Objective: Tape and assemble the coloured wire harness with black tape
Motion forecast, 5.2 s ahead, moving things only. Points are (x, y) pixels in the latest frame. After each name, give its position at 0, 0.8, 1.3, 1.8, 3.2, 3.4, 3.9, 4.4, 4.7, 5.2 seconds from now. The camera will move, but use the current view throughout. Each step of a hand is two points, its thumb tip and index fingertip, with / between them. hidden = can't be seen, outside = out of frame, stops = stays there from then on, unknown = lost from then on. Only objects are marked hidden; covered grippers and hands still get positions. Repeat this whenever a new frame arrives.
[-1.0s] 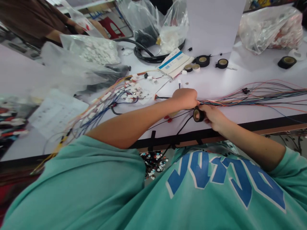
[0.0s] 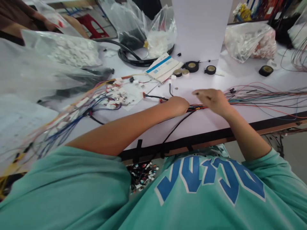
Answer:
coloured wire harness: (196, 107) (193, 108) (192, 105) (193, 104) (190, 108) (190, 109) stops
left hand: (184, 110)/(184, 113) (176, 111)/(176, 111) (177, 107)/(170, 111) unknown
right hand: (196, 99)/(190, 100) (210, 88)/(207, 86) (200, 108)/(196, 106) (200, 104)/(197, 104) (196, 110)/(194, 106) (196, 110)/(196, 108) (197, 105)/(195, 108) (210, 97)/(209, 97) (199, 101)/(198, 106) (197, 105)/(197, 108)

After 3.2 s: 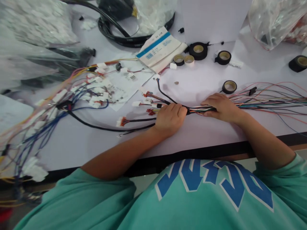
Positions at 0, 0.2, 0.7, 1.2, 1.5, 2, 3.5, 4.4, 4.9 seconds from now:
coloured wire harness: (195, 110) (194, 112) (195, 115) (195, 116) (196, 115) (195, 115) (200, 112) (204, 114) (197, 116)
left hand: (181, 108)/(181, 115) (182, 110)/(181, 118) (183, 120)/(180, 114) (179, 117)/(180, 124) (180, 117)/(179, 123) (180, 116)/(180, 123) (182, 116)/(185, 107) (197, 126)/(195, 127) (175, 105)/(179, 108)
right hand: (202, 114)/(200, 107) (202, 113)/(202, 110) (203, 108)/(200, 111) (221, 100)/(219, 98) (207, 106)/(205, 110) (204, 109)/(203, 111) (252, 74)/(241, 71) (237, 110)/(216, 101) (213, 117)/(211, 120)

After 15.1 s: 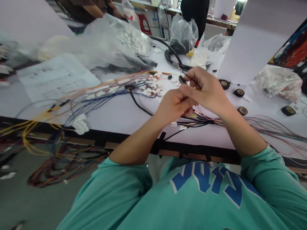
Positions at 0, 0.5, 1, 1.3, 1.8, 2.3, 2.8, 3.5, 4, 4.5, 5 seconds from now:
coloured wire harness: (216, 121) (216, 121) (216, 119) (215, 119) (216, 119) (215, 120) (214, 119) (217, 120) (217, 120) (220, 122) (223, 122)
left hand: (202, 99)/(194, 106) (194, 88)/(188, 92) (196, 108)/(198, 101) (200, 108)/(200, 103) (204, 112)/(203, 106) (206, 112)/(205, 107) (195, 100)/(196, 94) (164, 78)/(166, 77) (175, 74)/(181, 83) (194, 81)/(196, 89) (217, 106)/(218, 105)
right hand: (180, 84)/(189, 85) (193, 94)/(197, 98) (212, 104)/(210, 107) (216, 108)/(216, 114) (215, 109)/(216, 115) (211, 110)/(212, 115) (203, 113)/(202, 110) (203, 111)/(202, 115) (203, 112)/(200, 116) (213, 110)/(208, 109) (218, 97)/(219, 99)

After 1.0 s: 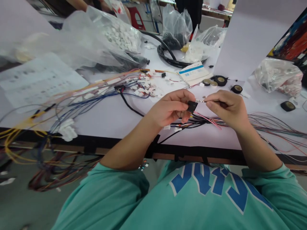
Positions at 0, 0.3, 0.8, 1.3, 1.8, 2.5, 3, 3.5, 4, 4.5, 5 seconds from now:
coloured wire harness: (211, 120) (210, 120) (211, 120) (211, 121) (210, 119) (214, 119) (214, 119) (217, 121) (220, 121) (216, 120) (215, 120)
small black tape roll: (240, 108) (240, 108) (240, 108) (240, 108) (240, 108) (240, 108) (240, 108) (240, 108) (240, 108) (235, 106) (230, 103)
left hand: (189, 109)/(191, 102) (194, 109)/(194, 103) (198, 113)/(197, 106) (201, 113)/(200, 108) (189, 100)/(189, 94) (156, 76)/(157, 76) (166, 72)/(173, 81) (187, 78)/(189, 87) (214, 104)/(214, 103) (205, 106)/(207, 108) (204, 101)/(204, 102)
right hand: (207, 104)/(205, 108) (211, 108)/(211, 115) (210, 109)/(212, 115) (207, 110)/(207, 115) (198, 113)/(198, 110) (200, 110)/(198, 114) (200, 111)/(197, 115) (210, 109)/(205, 107) (215, 95)/(216, 97) (220, 98)/(218, 96) (228, 108)/(229, 108)

